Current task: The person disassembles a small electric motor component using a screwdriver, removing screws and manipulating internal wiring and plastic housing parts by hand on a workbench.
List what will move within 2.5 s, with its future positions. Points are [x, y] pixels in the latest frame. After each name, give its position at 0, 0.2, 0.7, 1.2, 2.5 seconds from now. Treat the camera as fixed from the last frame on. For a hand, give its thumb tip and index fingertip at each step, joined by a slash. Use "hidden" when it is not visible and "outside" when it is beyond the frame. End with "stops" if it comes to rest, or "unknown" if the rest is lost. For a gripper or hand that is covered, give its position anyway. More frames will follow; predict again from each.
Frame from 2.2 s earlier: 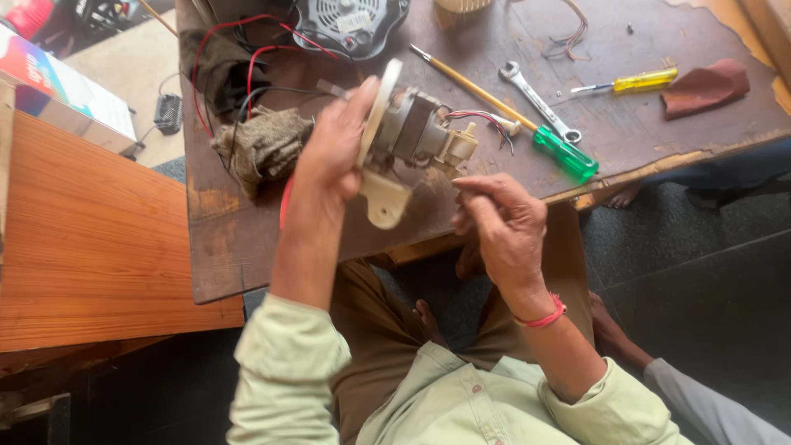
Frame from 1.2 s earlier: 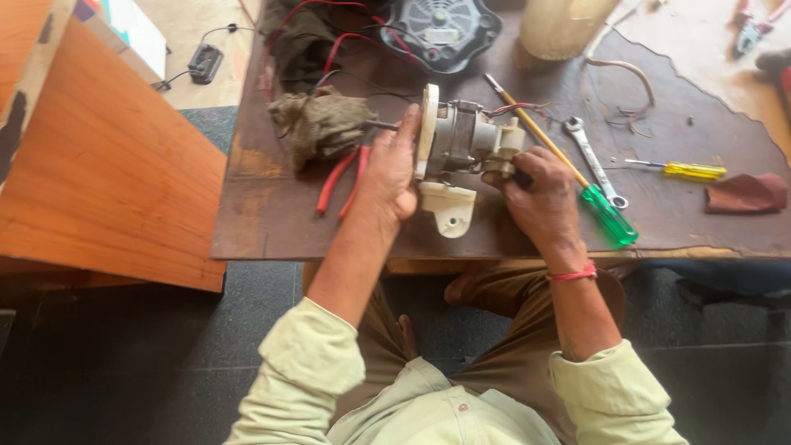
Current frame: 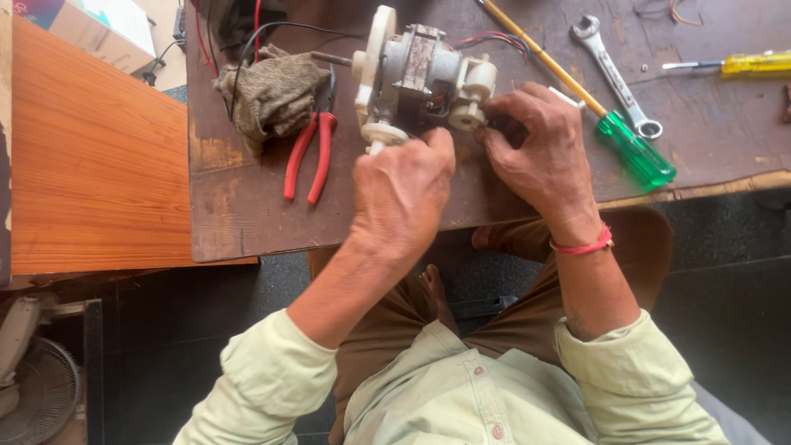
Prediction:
electric fan motor with cream plastic housing: [418, 74] [420, 77] [428, 62] [419, 67] [424, 100]
left hand: [436, 149]/[430, 155] [441, 143]/[435, 148] [436, 130]/[430, 131] [432, 145]/[436, 147] [425, 164]/[427, 142]
right hand: [483, 129]/[490, 111] [490, 126]/[492, 114] [487, 127]/[493, 112] [488, 125]/[496, 113] [477, 156]/[478, 151]

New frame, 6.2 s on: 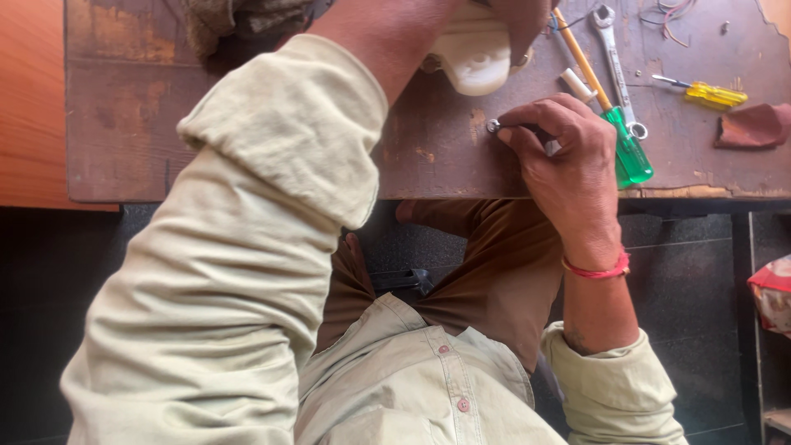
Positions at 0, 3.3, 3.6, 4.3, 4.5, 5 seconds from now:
electric fan motor with cream plastic housing: hidden [482, 31] [489, 28] [479, 30] [489, 40] [489, 47]
small metal washer: [492, 126] [549, 190] hidden hidden hidden hidden
right hand: [503, 130]/[504, 116] [566, 201]/[561, 180] [577, 204]/[571, 178] [569, 225]/[543, 166] [571, 225]/[549, 181] [586, 191]/[582, 177]

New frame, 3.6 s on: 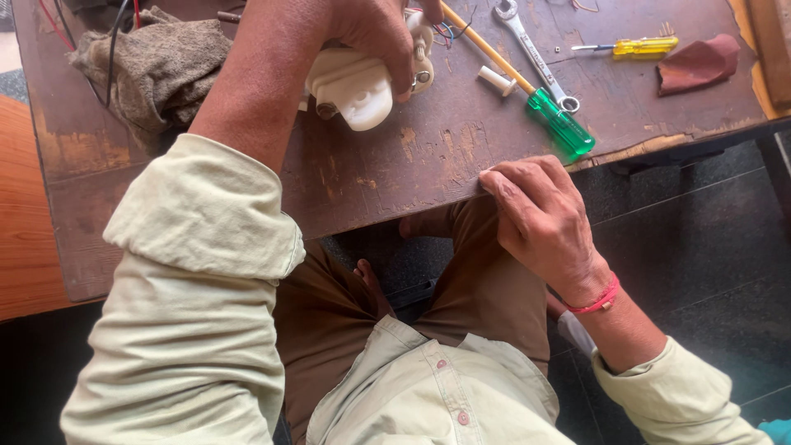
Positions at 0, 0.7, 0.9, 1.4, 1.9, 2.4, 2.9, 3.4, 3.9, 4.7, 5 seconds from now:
electric fan motor with cream plastic housing: [365, 68] [363, 70] [377, 75] [377, 81] [371, 87] [371, 96] [371, 101] [376, 104] [362, 100] [353, 93] [352, 94]
small metal washer: hidden hidden hidden hidden [438, 105] [434, 103] [427, 97] [431, 93] [426, 90] [418, 86] [419, 88]
left hand: [402, 99]/[426, 41] [413, 94]/[439, 44] [401, 96]/[430, 38] [407, 110]/[437, 50] [400, 111]/[438, 27] [403, 113]/[435, 26] [403, 109]/[434, 28] [407, 100]/[433, 29] [399, 111]/[428, 27] stops
right hand: [505, 193]/[485, 173] [508, 214]/[461, 168] [515, 212]/[476, 179] [512, 178]/[502, 168] [449, 112]/[448, 102] [447, 108]/[443, 100] [443, 106]/[434, 98] [437, 101]/[440, 90] [444, 103]/[431, 88] [428, 102]/[426, 85] [425, 101]/[425, 89]

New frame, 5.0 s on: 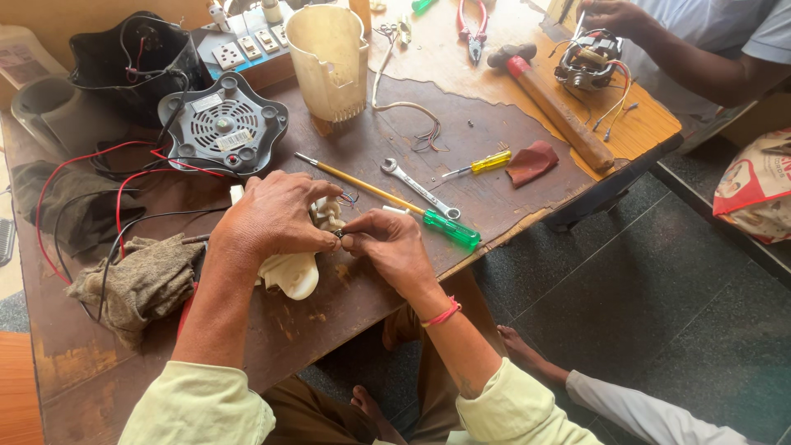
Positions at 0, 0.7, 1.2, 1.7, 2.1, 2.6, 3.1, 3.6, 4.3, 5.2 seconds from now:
electric fan motor with cream plastic housing: [292, 251] [290, 251] [292, 245] [290, 246] [296, 242] [301, 238] [303, 235] [302, 232] [308, 231] [308, 226]
long screwdriver with green handle and yellow shaft: [403, 203] [403, 203] [403, 203] [403, 203] [398, 206] [433, 237] [435, 327] [433, 320] [432, 323] [429, 310]
left hand: [328, 250]/[334, 192] [329, 247]/[332, 194] [336, 238]/[333, 191] [335, 235]/[331, 189] [333, 238]/[334, 189] [338, 236]/[338, 187] [342, 223]/[324, 203] [340, 221]/[325, 184] [343, 216]/[338, 171] [346, 216]/[334, 170]
right hand: [346, 240]/[343, 232] [344, 239]/[344, 233] [345, 238]/[342, 231] [346, 238]/[347, 228] [427, 232]/[425, 215] [465, 258]/[455, 248] [478, 396]/[478, 365] [473, 389]/[475, 359] [481, 376]/[466, 359] [482, 367]/[468, 348]

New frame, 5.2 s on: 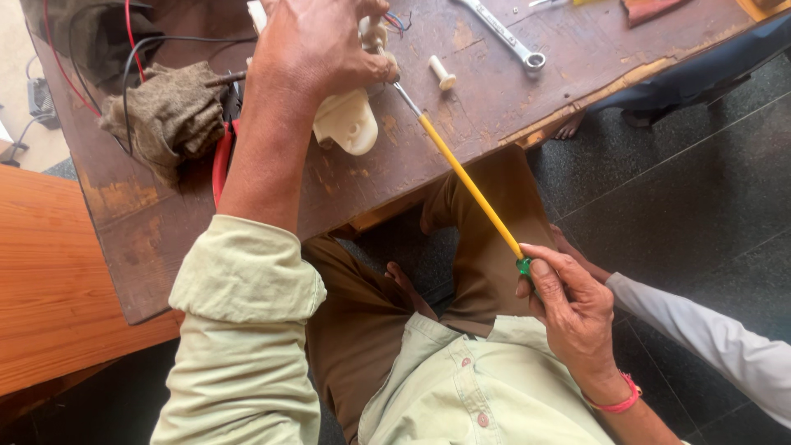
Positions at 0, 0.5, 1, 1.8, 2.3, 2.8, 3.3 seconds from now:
long screwdriver with green handle and yellow shaft: [482, 203] [482, 203] [481, 202] [480, 206] [493, 202] [500, 193] [530, 163]
left hand: [390, 77]/[378, 10] [389, 78]/[375, 17] [391, 72]/[376, 21] [393, 71]/[376, 21] [393, 41]/[375, 21] [390, 40]/[373, 33] [392, 42]/[378, 36]
right hand: [536, 272]/[523, 250] [536, 272]/[523, 251] [533, 272]/[521, 251] [505, 281]/[528, 255] [528, 266]/[533, 253] [538, 269]/[552, 250] [591, 214]/[604, 202]

